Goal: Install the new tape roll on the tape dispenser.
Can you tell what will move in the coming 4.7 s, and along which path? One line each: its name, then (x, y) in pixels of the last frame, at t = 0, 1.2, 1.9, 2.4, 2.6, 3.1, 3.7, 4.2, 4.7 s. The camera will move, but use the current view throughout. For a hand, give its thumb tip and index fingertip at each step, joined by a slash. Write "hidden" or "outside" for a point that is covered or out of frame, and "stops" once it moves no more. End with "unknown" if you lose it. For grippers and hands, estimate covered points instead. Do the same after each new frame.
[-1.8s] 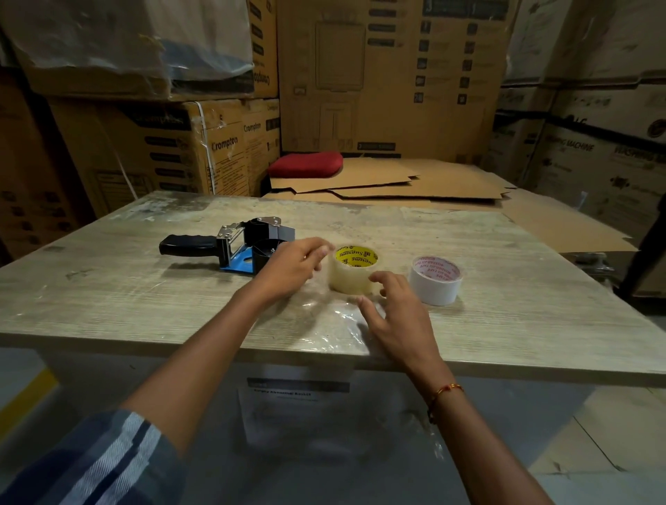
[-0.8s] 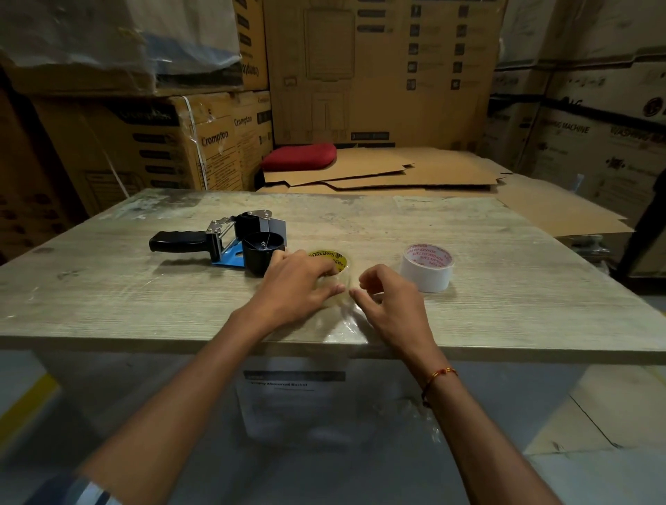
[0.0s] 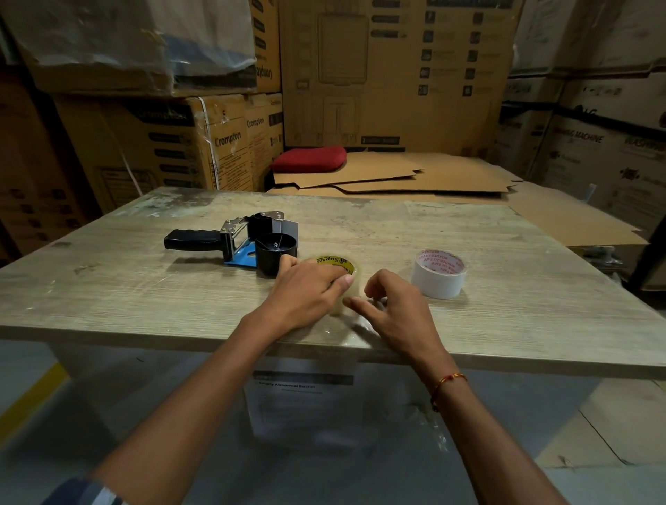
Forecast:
clear tape roll with yellow core: (336, 277) (344, 296) (338, 288) (329, 285) (322, 285) (295, 244) (276, 229) (264, 232) (265, 254)
left hand: (349, 270)/(341, 293) (377, 285)/(382, 272) (332, 239)/(332, 247) (283, 254)/(284, 247) (273, 276)/(265, 259) (232, 246)/(219, 234) (219, 238)/(204, 235) (207, 239)/(200, 234) (208, 251)/(205, 243)
right hand: (346, 298)/(368, 296) (379, 283)/(379, 290) (335, 292)/(369, 237) (313, 290)/(340, 226) (310, 294)/(328, 229) (284, 250)/(298, 191) (265, 239)/(273, 191) (244, 236)/(264, 194) (253, 268)/(266, 223)

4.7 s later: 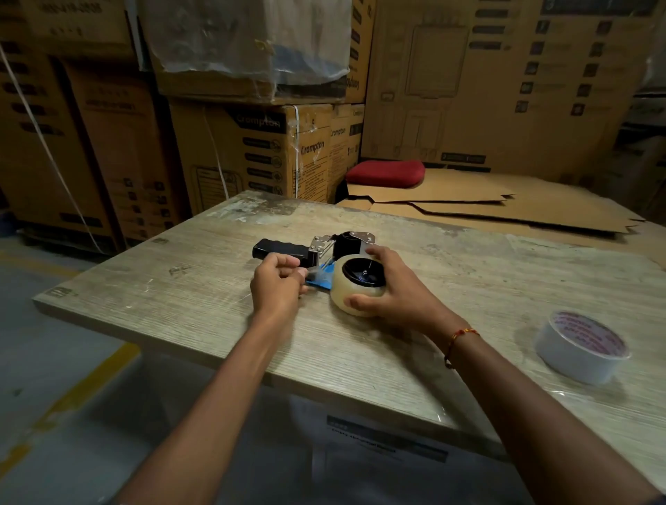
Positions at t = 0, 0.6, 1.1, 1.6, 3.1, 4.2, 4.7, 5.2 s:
clear tape roll with yellow core: (359, 284) (392, 299) (406, 304) (411, 306) (421, 301) stops
blue and black tape dispenser: (324, 263) (348, 281) (361, 305) (376, 322) (417, 343) (427, 344) (417, 340) (410, 334)
left hand: (298, 272)/(297, 263) (319, 267)/(320, 259) (352, 319)/(331, 307) (356, 319)/(354, 335) (382, 284)/(397, 293) (413, 331)/(405, 341) (405, 357)/(391, 363) (373, 341)/(371, 344)
right hand: (346, 300)/(364, 248) (386, 318)/(397, 268) (379, 311)/(416, 279) (419, 275)/(414, 281) (452, 303)/(445, 310) (443, 328)/(452, 289) stops

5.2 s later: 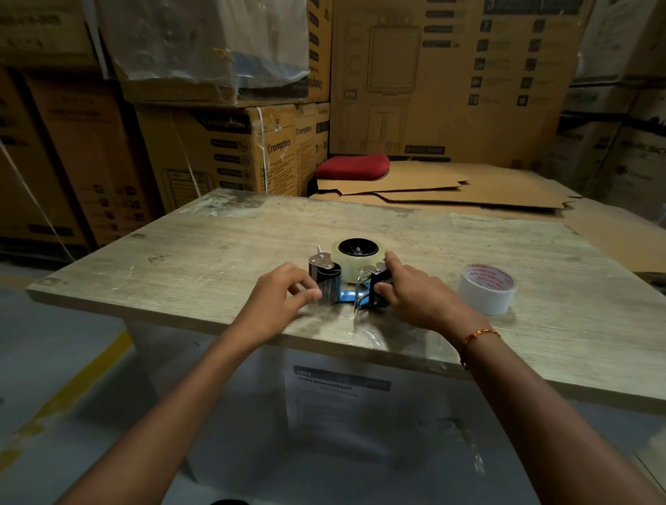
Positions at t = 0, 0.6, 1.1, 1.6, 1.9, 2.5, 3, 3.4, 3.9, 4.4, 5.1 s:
clear tape roll with yellow core: (358, 259) (357, 260) (356, 258) (351, 259) (349, 259) (350, 258) (349, 259) (349, 258) (349, 259) (347, 257) (342, 259)
left hand: (320, 293)/(318, 295) (304, 282)/(313, 279) (310, 294)/(312, 291) (305, 304)/(307, 303) (294, 293)/(295, 292) (293, 280)/(299, 278) (282, 272)/(293, 268) (306, 297)/(303, 286) (295, 288)/(293, 288) (302, 284)/(305, 280) (300, 290)/(308, 284)
right hand: (375, 282)/(383, 254) (377, 281)/(385, 249) (375, 282)/(372, 254) (377, 281)/(371, 253) (376, 280)/(369, 252) (377, 280)/(371, 251) (376, 281)/(369, 252) (377, 281)/(369, 251) (377, 281)/(370, 251) (379, 282)/(369, 251) (369, 291)/(361, 264)

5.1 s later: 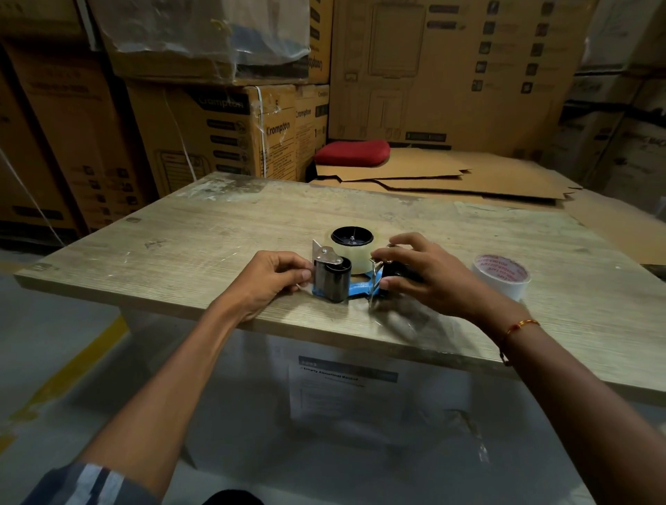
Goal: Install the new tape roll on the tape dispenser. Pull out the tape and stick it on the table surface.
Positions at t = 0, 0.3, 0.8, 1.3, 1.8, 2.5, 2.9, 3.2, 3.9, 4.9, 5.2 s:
clear tape roll with yellow core: (352, 248) (351, 248) (354, 245) hidden hidden hidden (452, 126) (439, 113) (427, 129) (517, 177) (532, 181)
blue and black tape dispenser: (357, 282) (354, 283) (355, 277) (373, 248) (382, 208) (426, 150) (445, 146) (429, 146) (426, 162) (487, 217) (500, 222)
left hand: (306, 279)/(315, 272) (305, 275)/(314, 271) (302, 263)/(312, 271) (324, 224)/(337, 224) (346, 174)/(350, 164) (390, 115)/(387, 124) (392, 98)/(393, 127) (380, 99)/(380, 156) (408, 155)/(407, 156) (420, 230)/(421, 264) (437, 239)/(420, 310)
right hand: (381, 281)/(372, 253) (363, 278)/(370, 258) (386, 297)/(382, 239) (393, 260)/(399, 245) (397, 228)/(393, 239) (443, 165)/(434, 184) (472, 155)/(460, 176) (448, 158)/(468, 152) (421, 168)/(446, 143) (500, 244)/(498, 221) (514, 251)/(516, 228)

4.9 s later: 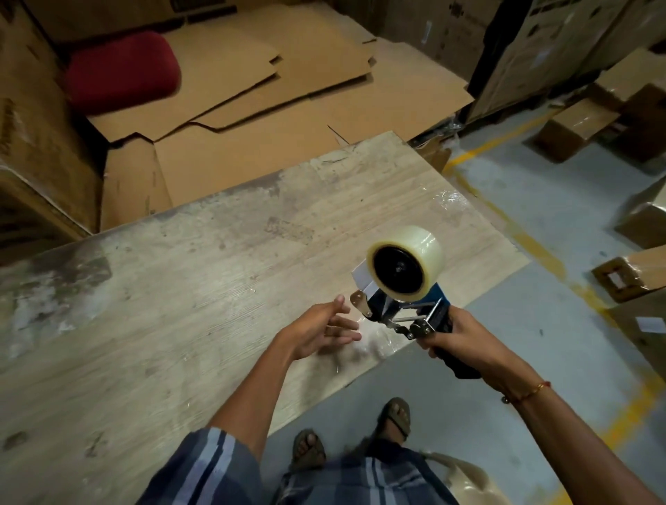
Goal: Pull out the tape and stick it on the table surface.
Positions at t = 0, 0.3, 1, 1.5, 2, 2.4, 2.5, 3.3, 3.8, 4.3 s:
clear tape roll with yellow core: (405, 263) (416, 268) (435, 319) (440, 318) (443, 321) (427, 340) (424, 338) (424, 360) (415, 347) (430, 358)
blue and black tape dispenser: (402, 311) (412, 316) (425, 354) (429, 355) (430, 358) (411, 371) (407, 370) (400, 365) (397, 367) (415, 383)
left hand: (344, 297)/(352, 313) (363, 308)/(377, 364) (370, 333)/(370, 327) (388, 342)/(387, 374) (378, 326)/(390, 324) (377, 322)/(379, 327) (375, 317)/(376, 320) (382, 313)/(344, 279) (375, 314)/(345, 279) (383, 314)/(347, 277)
right hand: (421, 340)/(412, 319) (430, 344)/(425, 325) (434, 375)/(436, 340) (439, 377)/(437, 353) (437, 376)/(438, 349) (417, 396)/(424, 365) (415, 394)/(420, 364) (417, 395)/(416, 381) (410, 387)/(414, 369) (432, 412)/(432, 391)

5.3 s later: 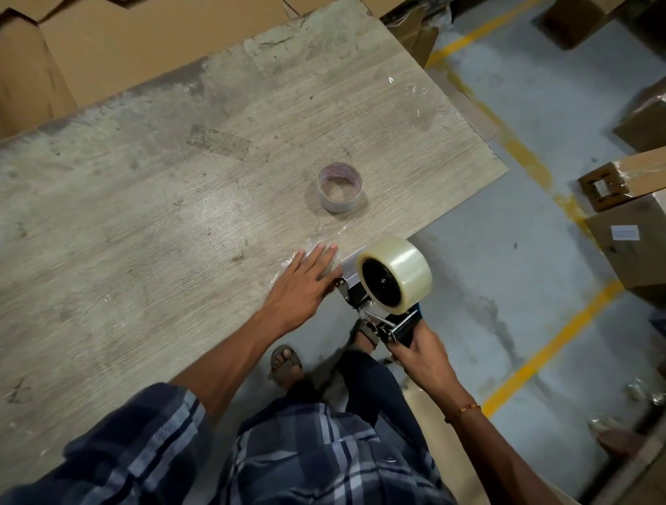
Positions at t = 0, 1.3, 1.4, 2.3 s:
clear tape roll with yellow core: (393, 275) (421, 255) (414, 248) (203, 238)
blue and black tape dispenser: (378, 313) (393, 302) (389, 298) (236, 277)
left hand: (324, 281)/(339, 257) (341, 257)/(346, 256) (352, 255)/(355, 261) (190, 279)/(189, 287)
right hand: (384, 341)/(395, 329) (390, 337)/(399, 347) (384, 332)/(391, 342) (267, 283)/(264, 242)

